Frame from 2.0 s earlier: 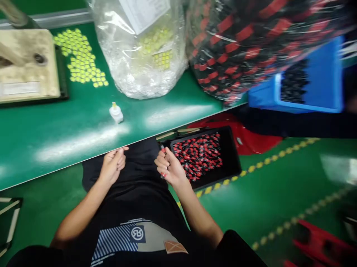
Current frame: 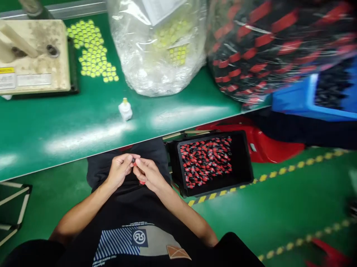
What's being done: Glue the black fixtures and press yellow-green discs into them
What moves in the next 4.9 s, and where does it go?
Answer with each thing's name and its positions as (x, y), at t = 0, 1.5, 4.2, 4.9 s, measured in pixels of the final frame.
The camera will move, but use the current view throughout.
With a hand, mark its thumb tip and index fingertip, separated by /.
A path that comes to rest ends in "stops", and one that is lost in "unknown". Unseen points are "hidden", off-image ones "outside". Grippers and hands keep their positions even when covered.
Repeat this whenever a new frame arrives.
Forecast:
red and black plastic fixtures: (137, 162) (131, 156) hidden hidden
left hand: (133, 154)/(138, 156) (127, 147)/(129, 157) unknown
right hand: (135, 158)/(131, 167) (133, 154)/(132, 155) unknown

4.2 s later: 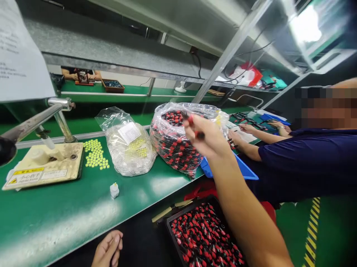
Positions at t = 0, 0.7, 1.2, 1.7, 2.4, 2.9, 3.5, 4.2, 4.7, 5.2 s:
red and black plastic fixtures: (192, 125) (127, 240) outside (191, 258) (131, 228) (126, 242) (158, 235) hidden hidden hidden
red and black plastic fixtures: hidden hidden hidden hidden hidden hidden hidden hidden (166, 117) (190, 110)
right hand: (186, 118)/(184, 125) (125, 245)/(120, 239) (130, 250)/outside (191, 235)/(186, 243) (130, 227)/(127, 228) (125, 245)/(123, 247) (160, 230)/(155, 243) (181, 121)/(177, 118) (162, 118)/(165, 118) (190, 94)/(187, 104)

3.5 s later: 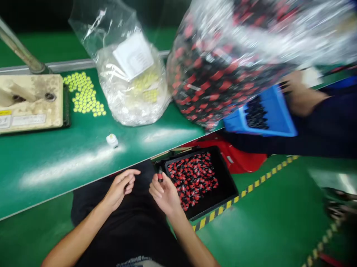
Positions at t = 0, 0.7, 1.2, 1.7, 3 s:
red and black plastic fixtures: hidden hidden (207, 14) outside (181, 180)
small black plastic clips: (126, 188) hidden hidden hidden (115, 186)
left hand: (134, 175)/(138, 174) (124, 170)/(129, 173) unknown
right hand: (163, 174)/(156, 182) outside (198, 16)/(202, 17) outside (183, 169)/(177, 176)

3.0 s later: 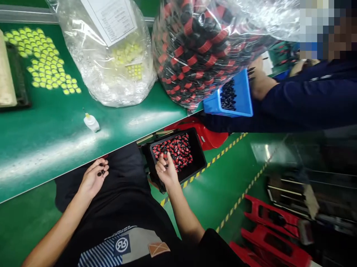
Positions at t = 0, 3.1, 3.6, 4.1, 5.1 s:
red and black plastic fixtures: hidden hidden hidden outside (118, 160)
small black plastic clips: (101, 173) hidden hidden (105, 165) hidden
right hand: (166, 150)/(161, 157) outside unknown

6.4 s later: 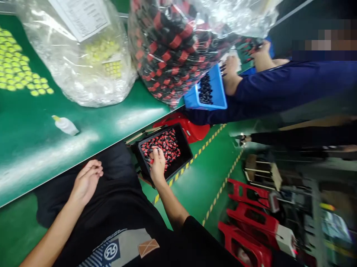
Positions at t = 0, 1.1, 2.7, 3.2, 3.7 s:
red and black plastic fixtures: (153, 156) (96, 180) (100, 171) (99, 174) (98, 177)
left hand: (104, 167)/(100, 164) (89, 175)/(96, 172) unknown
right hand: (155, 147)/(152, 149) (93, 182)/(93, 184) (102, 175)/(99, 169) (215, 76)/(207, 80) (217, 68)/(214, 70)

